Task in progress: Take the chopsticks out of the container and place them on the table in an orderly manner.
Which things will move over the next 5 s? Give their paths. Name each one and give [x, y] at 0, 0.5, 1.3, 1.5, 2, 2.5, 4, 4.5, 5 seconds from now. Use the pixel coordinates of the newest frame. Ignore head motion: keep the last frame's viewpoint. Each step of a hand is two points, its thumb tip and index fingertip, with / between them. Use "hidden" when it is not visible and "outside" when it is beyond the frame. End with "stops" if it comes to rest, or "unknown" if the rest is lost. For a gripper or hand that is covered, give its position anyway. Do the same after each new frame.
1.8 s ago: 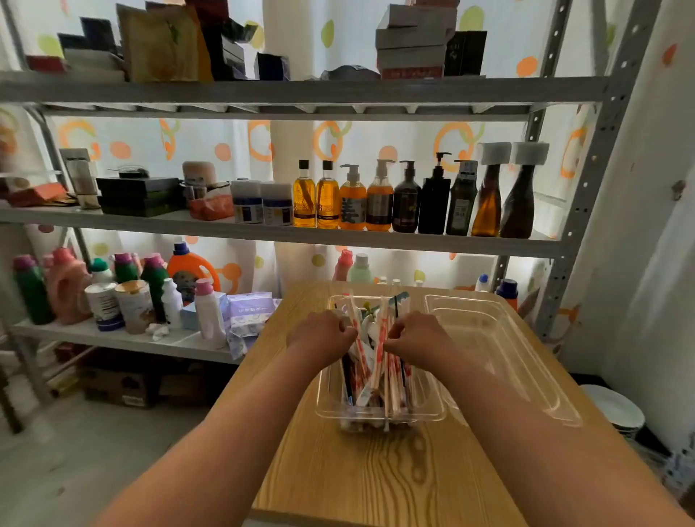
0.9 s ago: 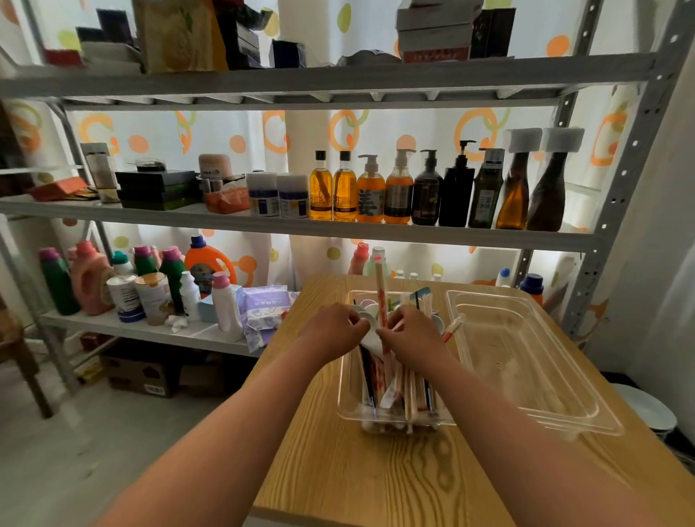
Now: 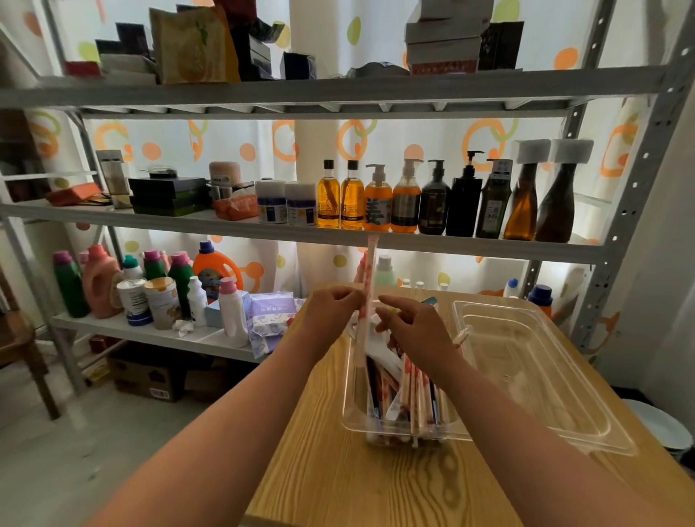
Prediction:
wrapped chopsticks with red print: [366, 299] [326, 346] [329, 371] [334, 373] [336, 379] stops
wrapped chopsticks with red print: hidden hidden hidden hidden [412, 368] [411, 377] [401, 324] [367, 299] [327, 357]
left hand: [364, 288]/[371, 303] [329, 332]/[324, 344] [329, 360]/[318, 361] [331, 357]/[322, 359] [328, 339]/[322, 351] [335, 318]/[330, 333] [401, 323]/[404, 326] [369, 295]/[370, 294] [329, 347]/[327, 361]
right hand: [380, 307]/[378, 292] [392, 307]/[388, 303] [400, 312]/[396, 314] [404, 319]/[401, 320] [415, 338]/[420, 341] [396, 362]/[417, 357] [402, 335]/[394, 310] [393, 319]/[388, 306] [398, 325]/[395, 315]

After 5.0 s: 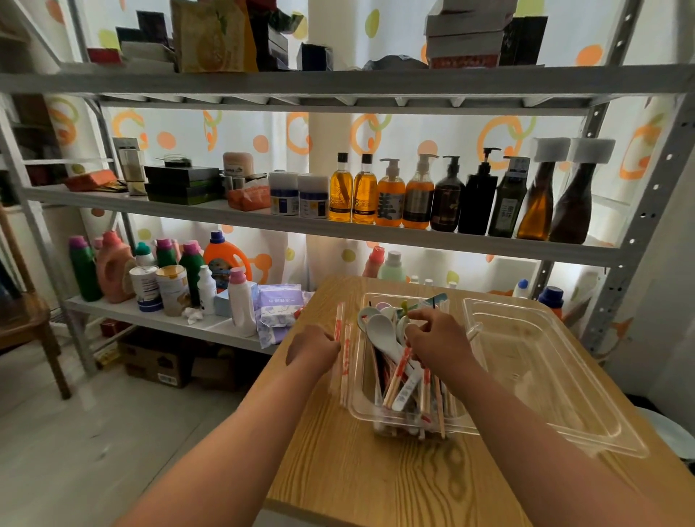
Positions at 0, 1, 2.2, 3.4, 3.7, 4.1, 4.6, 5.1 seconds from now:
wrapped chopsticks with red print: [337, 348] [343, 358] hidden hidden [335, 367] stops
wrapped chopsticks with red print: [401, 367] [401, 367] [403, 351] [384, 312] [368, 315] [350, 318] [338, 322] [329, 357]
left hand: [338, 338]/[336, 351] [349, 356]/[339, 352] [360, 329]/[363, 328] [370, 329]/[380, 330] [345, 306]/[358, 313] [350, 307]/[355, 312] [340, 315]/[342, 318] [329, 347]/[320, 352]
right hand: [410, 318]/[407, 308] [411, 329]/[408, 326] [385, 353]/[386, 347] [383, 313]/[384, 312] [371, 311]/[371, 309] [354, 313]/[356, 308] [358, 314]/[357, 311] [379, 316]/[375, 313]

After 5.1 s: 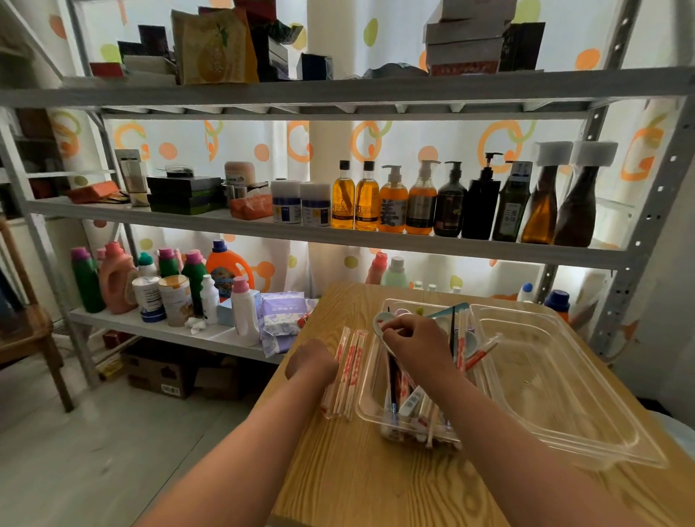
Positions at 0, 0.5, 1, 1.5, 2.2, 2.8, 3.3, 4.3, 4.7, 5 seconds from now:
wrapped chopsticks with red print: [337, 367] hidden hidden hidden hidden hidden [329, 386] hidden hidden hidden
wrapped chopsticks with red print: hidden [435, 397] [435, 391] [440, 374] [432, 349] [404, 338] [366, 328] [338, 366] [340, 366] hidden
left hand: [335, 357]/[326, 362] [363, 337]/[360, 338] [378, 337]/[371, 334] [380, 338]/[374, 336] [381, 337]/[375, 335] [394, 311]/[394, 325] [369, 311]/[373, 322] [344, 348]/[332, 354] [348, 342]/[336, 342] [368, 335]/[363, 338]
right hand: [387, 325]/[382, 322] [414, 331]/[414, 331] [416, 364]/[432, 352] [430, 357]/[438, 361] [436, 348]/[431, 356] [403, 315]/[402, 311] [382, 321]/[381, 314] [416, 337]/[412, 331] [420, 336]/[417, 332] [431, 332]/[430, 331]

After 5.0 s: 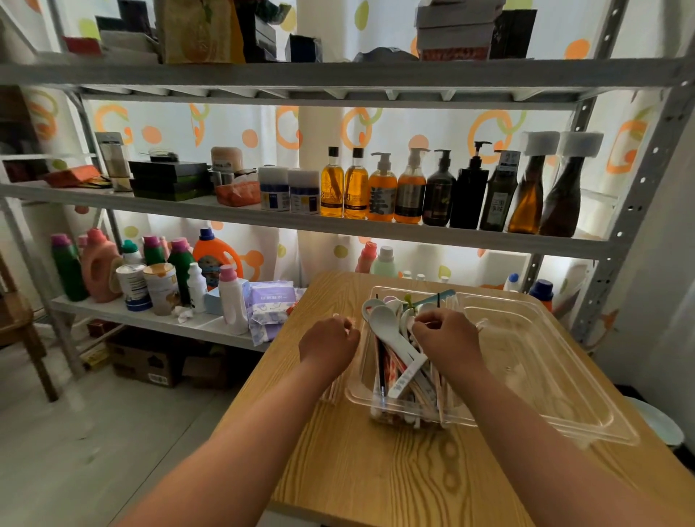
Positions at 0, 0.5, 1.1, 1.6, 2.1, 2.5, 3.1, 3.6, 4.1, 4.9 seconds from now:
wrapped chopsticks with red print: hidden [439, 375] [433, 364] [434, 359] [392, 332] [373, 324] [320, 354] [329, 355] hidden hidden
left hand: [353, 322]/[349, 325] [369, 328]/[358, 334] [369, 328]/[358, 334] [372, 301]/[366, 299] [387, 318]/[392, 333] [372, 309]/[375, 324] [333, 329]/[326, 346] [337, 340]/[328, 344] [349, 312]/[346, 314] [368, 327]/[368, 323]
right hand: [416, 318]/[415, 317] [415, 356]/[428, 346] [415, 351]/[424, 344] [419, 334]/[433, 318] [389, 314]/[396, 302] [365, 318]/[368, 304] [387, 320]/[386, 318] [402, 323]/[399, 325] [416, 324]/[412, 329] [428, 348]/[440, 361]

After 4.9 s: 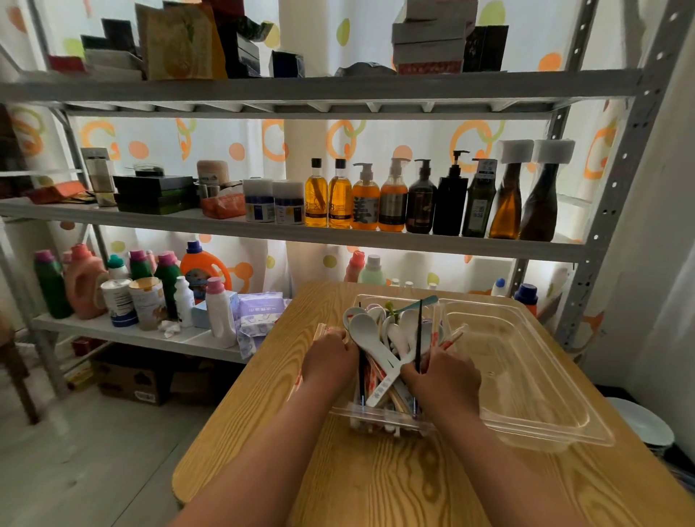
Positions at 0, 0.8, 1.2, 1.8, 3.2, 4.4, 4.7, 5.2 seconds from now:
black chopstick: [418, 353] [424, 354] [386, 333] [321, 335] [293, 369] [296, 363] stops
wrapped chopsticks with red print: hidden hidden hidden [425, 359] hidden [421, 350] [425, 343] [396, 330]
left hand: [348, 335]/[349, 332] [336, 323]/[336, 311] [377, 321]/[382, 330] [348, 321]/[354, 328] [302, 335]/[297, 342] [358, 339]/[351, 335] [368, 330]/[361, 341] [377, 305]/[385, 321]
right hand: [407, 354]/[420, 367] [417, 346]/[421, 362] [383, 328]/[394, 340] [347, 334]/[351, 343] [388, 332]/[389, 340] [415, 352]/[421, 346] [423, 330]/[428, 325] [394, 316]/[394, 313]

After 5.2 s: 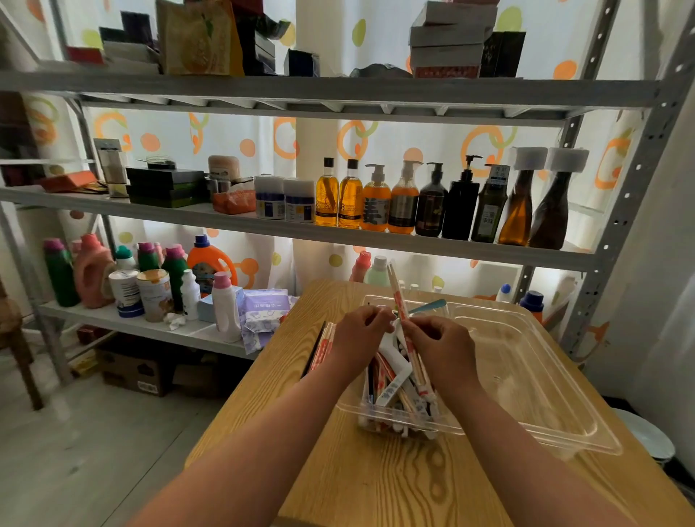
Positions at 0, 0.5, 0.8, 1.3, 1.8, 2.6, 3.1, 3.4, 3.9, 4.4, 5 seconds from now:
wrapped chopsticks with red print: [408, 331] [386, 332] [345, 317] [323, 356] [327, 366] hidden hidden hidden hidden hidden hidden
wrapped chopsticks with red band: [440, 356] [440, 356] [440, 356] [440, 356] [440, 356] [440, 356] [437, 361] [436, 360] [435, 359] [428, 346] [446, 311]
left hand: [389, 307]/[396, 322] [384, 314]/[391, 323] [342, 298]/[349, 308] [327, 345]/[319, 357] [327, 346]/[316, 346] [367, 325]/[357, 326] [369, 335]/[354, 336] [368, 335]/[354, 340] [369, 335]/[355, 340] [367, 333]/[357, 331] [363, 335]/[357, 334]
right hand: [406, 318]/[406, 315] [390, 327]/[390, 320] [395, 327]/[394, 322] [396, 328]/[393, 326] [403, 332]/[399, 329] [451, 332]/[465, 318] [450, 341]/[450, 338] [448, 343]/[447, 344] [448, 342]/[449, 344] [442, 324]/[458, 312] [446, 300]/[462, 276]

